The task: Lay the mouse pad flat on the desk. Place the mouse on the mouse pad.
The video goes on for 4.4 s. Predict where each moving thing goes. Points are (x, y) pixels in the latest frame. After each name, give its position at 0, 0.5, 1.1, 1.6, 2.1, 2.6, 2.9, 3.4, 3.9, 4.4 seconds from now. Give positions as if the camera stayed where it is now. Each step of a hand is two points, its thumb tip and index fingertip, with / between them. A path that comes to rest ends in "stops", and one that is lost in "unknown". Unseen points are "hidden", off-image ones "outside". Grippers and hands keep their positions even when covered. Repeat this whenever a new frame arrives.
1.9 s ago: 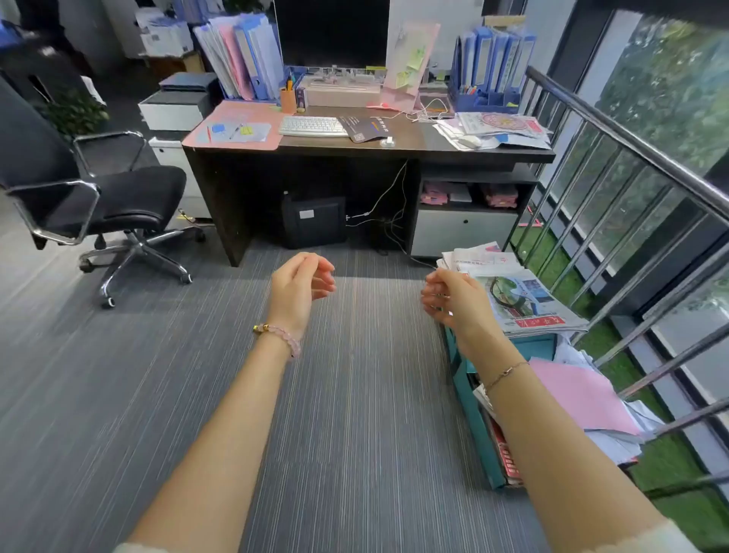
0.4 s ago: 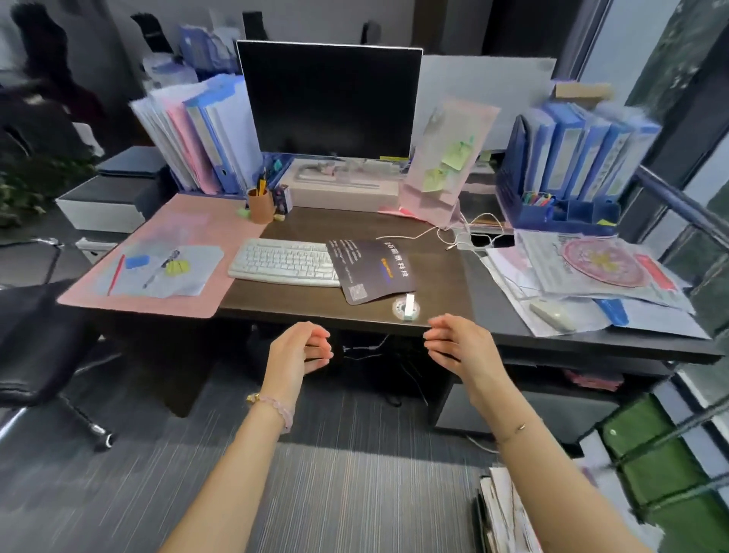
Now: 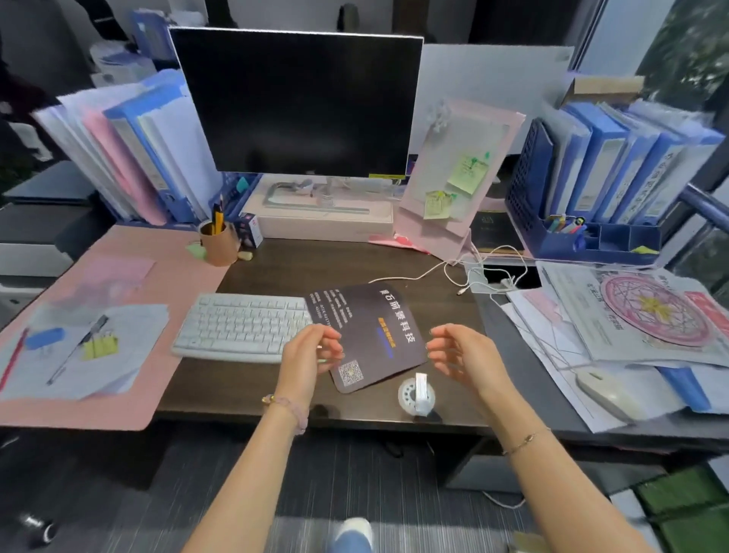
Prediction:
dark gray printed mouse pad: (367, 333) (367, 333) (362, 328) (362, 304) (447, 270) (469, 336) (466, 337) (460, 341) stops
left hand: (326, 331)/(341, 338) (320, 249)/(337, 260) (338, 262)/(340, 287) (332, 265)/(333, 266) (389, 264)/(392, 265) (414, 336)/(413, 325) (407, 341)/(408, 335) (399, 340)/(393, 341) (441, 340)/(443, 333) (467, 343)/(471, 329)
right hand: (444, 332)/(429, 333) (424, 292)/(419, 296) (419, 332)/(421, 331) (417, 308)/(422, 305) (501, 253)/(494, 251) (502, 306)/(499, 307) (502, 308)/(496, 303) (494, 314)/(497, 311) (514, 316)/(512, 305) (495, 336)/(487, 324)

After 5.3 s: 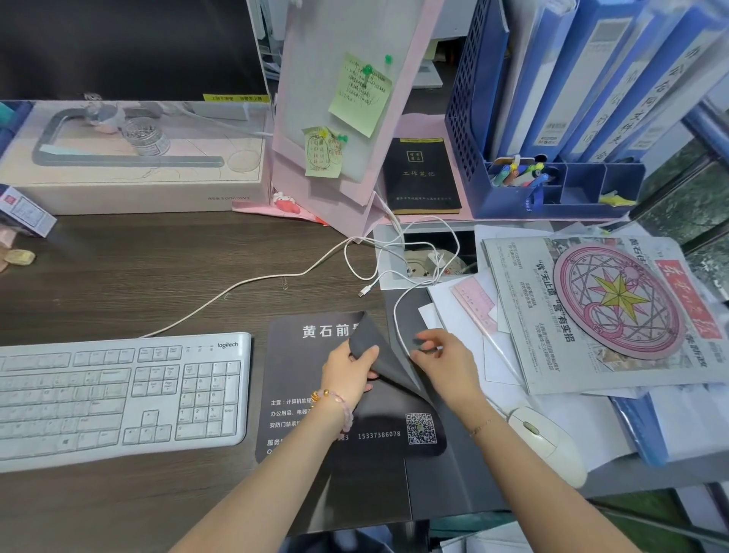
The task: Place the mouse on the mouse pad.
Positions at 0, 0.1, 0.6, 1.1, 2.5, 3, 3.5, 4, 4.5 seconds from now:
left hand: (377, 346)/(378, 344) (375, 348)/(376, 346) (412, 345)/(405, 334) (433, 366)/(425, 341) (314, 378)/(310, 339) (312, 373)/(306, 351) (307, 341)/(294, 309) (351, 365)/(366, 378) (535, 397)/(525, 416)
right hand: (415, 352)/(412, 343) (410, 357)/(416, 347) (440, 321)/(447, 338) (456, 315)/(453, 321) (410, 372)/(410, 345) (393, 341)/(400, 311) (401, 338)/(417, 309) (426, 393)/(415, 386) (606, 470)/(593, 462)

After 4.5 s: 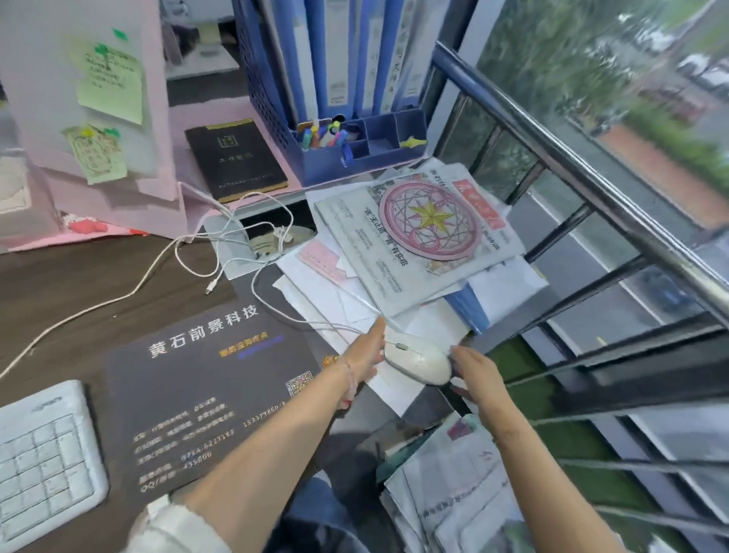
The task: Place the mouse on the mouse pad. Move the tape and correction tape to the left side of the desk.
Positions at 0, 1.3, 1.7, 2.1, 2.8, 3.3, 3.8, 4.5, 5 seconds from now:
white wired mouse: (417, 358) (195, 378) (209, 381) stops
clear tape roll with white core: (162, 530) (162, 530) (162, 530) (162, 530) (162, 530) (162, 530) (162, 530) (164, 530) outside
slim pale blue correction tape: (167, 534) (167, 534) (167, 534) (167, 534) (167, 534) (167, 534) (162, 524) (241, 496) (155, 491)
left hand: (382, 317)/(388, 337) (132, 343)/(164, 344) (146, 345)/(178, 345) (133, 361)/(175, 358) (89, 437)/(102, 433) outside outside (188, 544)/(134, 512) outside
right hand: (451, 350)/(444, 349) (198, 383)/(202, 363) (212, 390)/(216, 371) (229, 378)/(228, 366) (230, 382)/(219, 387) (177, 545)/(181, 542) outside/(182, 527) (231, 505)/(236, 503) (143, 507)/(147, 499)

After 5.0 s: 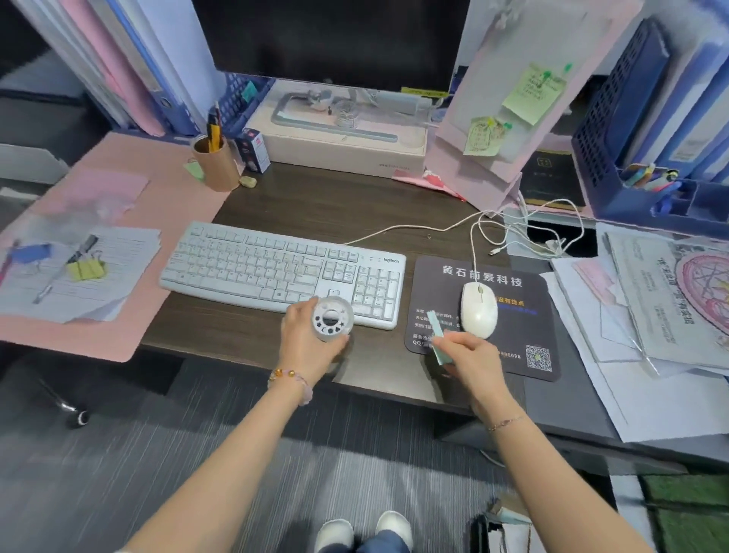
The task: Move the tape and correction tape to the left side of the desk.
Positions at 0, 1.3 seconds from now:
clear tape roll with white core: (331, 318) (76, 211)
slim pale blue correction tape: (439, 337) (138, 219)
left hand: (346, 335)/(321, 298) (68, 225)/(79, 207)
right hand: (434, 339)/(435, 337) (129, 221)/(137, 226)

